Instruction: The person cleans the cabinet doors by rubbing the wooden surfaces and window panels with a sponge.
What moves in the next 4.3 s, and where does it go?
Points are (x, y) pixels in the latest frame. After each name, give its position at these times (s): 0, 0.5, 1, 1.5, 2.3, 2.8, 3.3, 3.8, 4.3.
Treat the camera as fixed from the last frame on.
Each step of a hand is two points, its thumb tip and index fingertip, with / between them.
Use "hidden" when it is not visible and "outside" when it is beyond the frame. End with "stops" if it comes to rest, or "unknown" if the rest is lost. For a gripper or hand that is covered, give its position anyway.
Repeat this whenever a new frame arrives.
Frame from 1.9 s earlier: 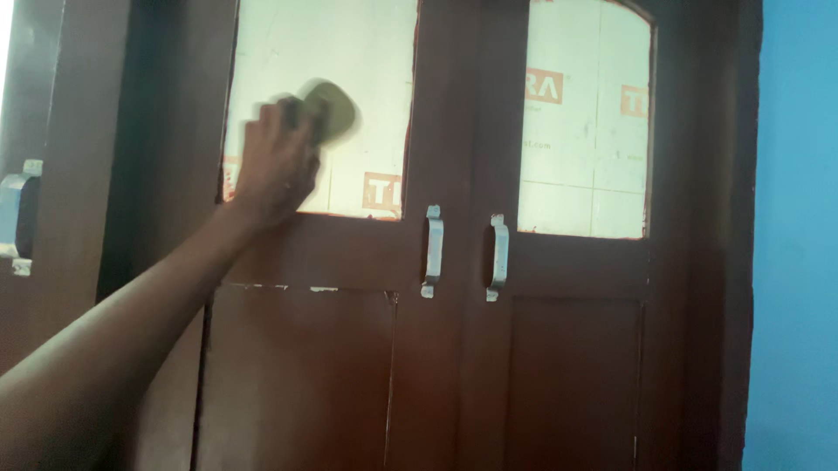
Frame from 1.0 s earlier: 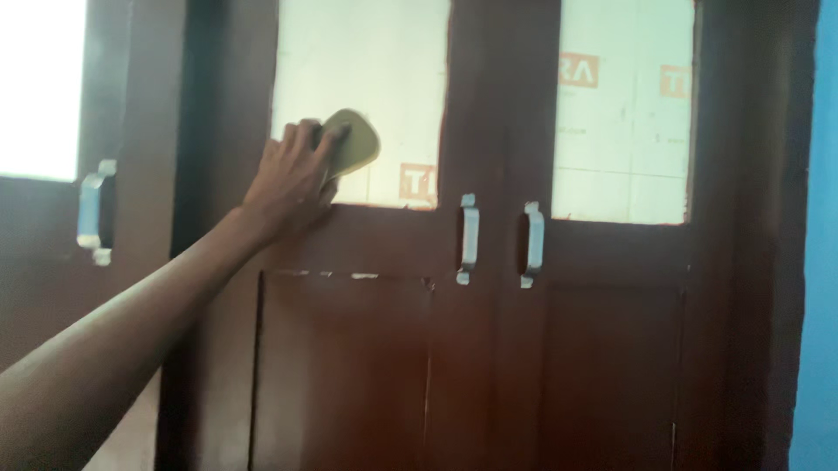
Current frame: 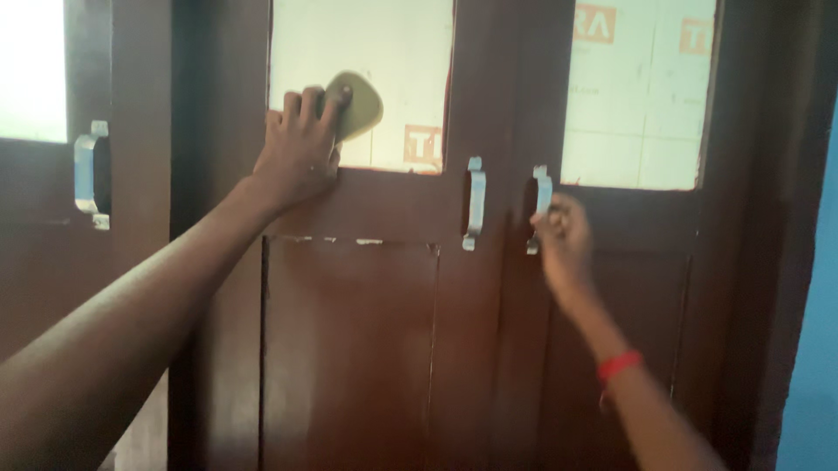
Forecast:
olive green scrub sponge: (351, 106) (361, 88) (345, 112) (307, 62) (329, 20) outside outside outside outside
left hand: (332, 151)/(339, 90) (357, 131)/(351, 65) (323, 142)/(322, 80) (292, 100)/(274, 39) (324, 52)/outside (337, 26)/outside (403, 25)/outside (404, 5)/outside outside
right hand: (538, 214)/(552, 199) (536, 201)/(526, 208) stops

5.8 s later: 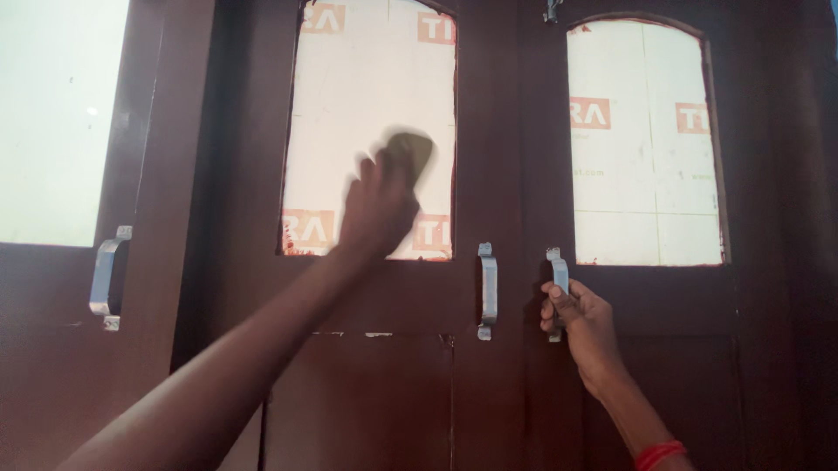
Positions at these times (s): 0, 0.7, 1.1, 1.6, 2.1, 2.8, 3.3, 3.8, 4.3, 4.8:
olive green scrub sponge: (405, 158) (328, 152) (261, 151) (257, 92) (256, 137) (257, 265) (228, 398) (251, 354) (258, 329) (302, 123)
left hand: (405, 201)/(402, 146) (325, 191)/(320, 149) (269, 191)/(246, 130) (270, 128)/(246, 72) (267, 182)/(268, 121) (271, 311)/(265, 255) (246, 387)/(233, 336) (269, 364)/(260, 305) (270, 350)/(261, 290) (310, 167)/(305, 108)

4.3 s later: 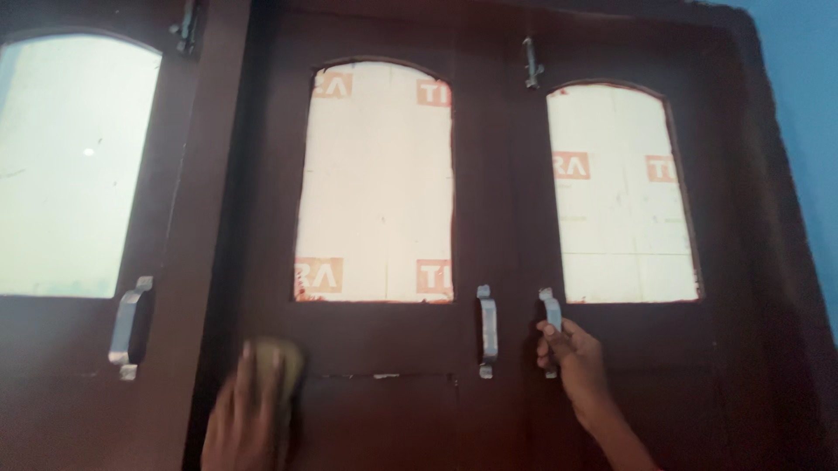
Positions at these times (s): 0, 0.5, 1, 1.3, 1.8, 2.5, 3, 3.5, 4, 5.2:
olive green scrub sponge: (271, 373) (315, 180) (335, 177) (319, 249) (327, 144) (420, 155) (421, 167) (422, 184) (387, 198) (520, 169)
left hand: (282, 394)/(276, 336) (321, 218)/(318, 167) (337, 214)/(339, 162) (326, 281)/(319, 233) (342, 177)/(325, 132) (424, 191)/(420, 156) (429, 204)/(429, 170) (428, 216)/(427, 179) (380, 234)/(385, 205) (501, 202)/(517, 179)

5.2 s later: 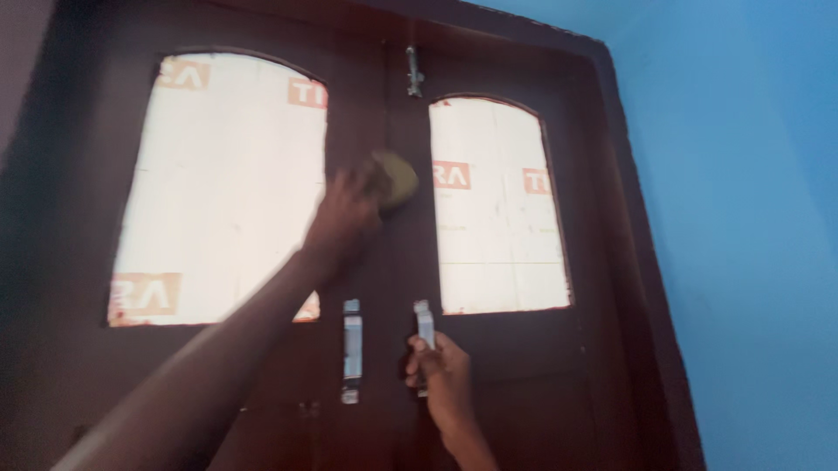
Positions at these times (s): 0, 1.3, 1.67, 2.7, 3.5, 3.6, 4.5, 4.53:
olive green scrub sponge: (389, 181) (480, 227) (493, 212) (555, 250) (466, 258) (447, 267) (268, 285) (253, 275)
left hand: (371, 215)/(386, 191) (454, 247)/(474, 224) (477, 246)/(494, 224) (517, 260)/(539, 235) (444, 274)/(458, 244) (423, 279)/(437, 254) (239, 319)/(251, 267) (231, 314)/(242, 263)
right hand: (417, 334)/(409, 348) (415, 333)/(407, 347) (421, 347)/(416, 341) (425, 352)/(421, 369) (416, 348)/(415, 346) (421, 351)/(416, 345) (413, 350)/(414, 346) (412, 351)/(414, 347)

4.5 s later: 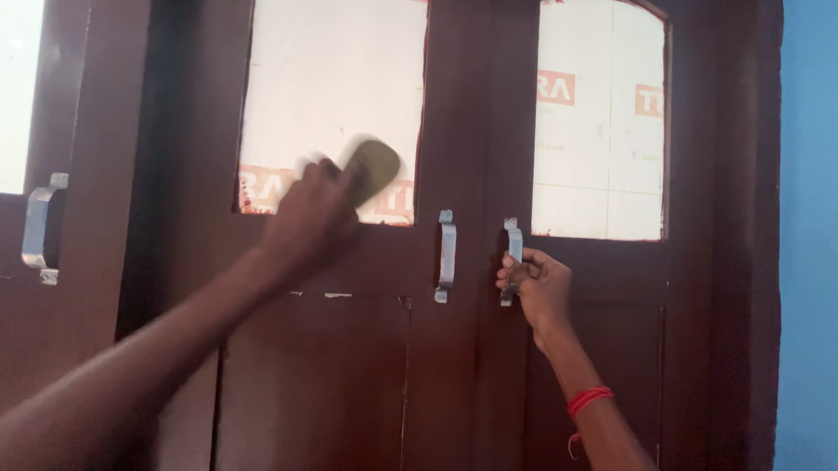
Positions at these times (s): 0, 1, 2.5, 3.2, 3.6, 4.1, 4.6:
olive green scrub sponge: (368, 170) (303, 189) (375, 215) (441, 390) (478, 290) (475, 172) (491, 179)
left hand: (347, 205)/(359, 157) (298, 241)/(297, 186) (385, 267)/(372, 215) (408, 401)/(418, 356) (439, 319)/(469, 288) (458, 218)/(465, 186) (462, 213)/(476, 173)

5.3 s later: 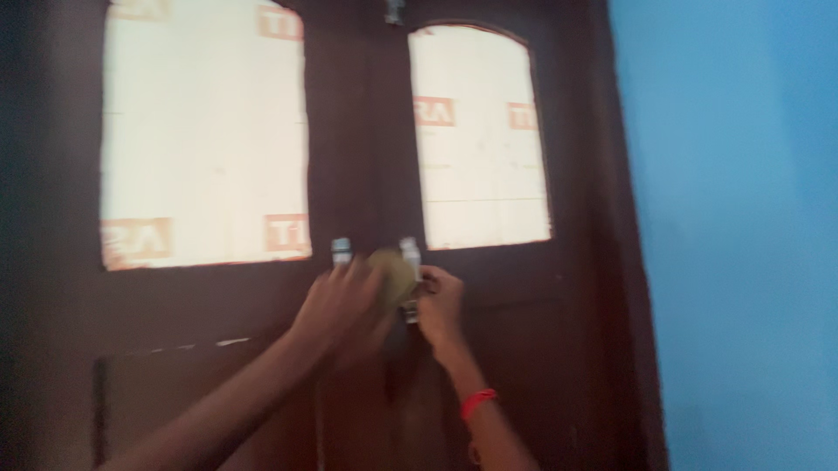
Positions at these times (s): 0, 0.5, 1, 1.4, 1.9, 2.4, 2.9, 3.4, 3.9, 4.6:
olive green scrub sponge: (389, 279) (299, 316) (276, 390) (211, 369) (119, 319) (73, 241) (101, 292) (83, 284) (101, 315) (100, 300)
left hand: (384, 315)/(373, 276) (286, 359)/(278, 326) (238, 394)/(237, 371) (171, 400)/(192, 339) (93, 350)/(90, 271) (100, 291)/(52, 221) (126, 323)/(68, 259) (99, 319)/(43, 258) (96, 364)/(69, 301) (97, 354)/(77, 290)

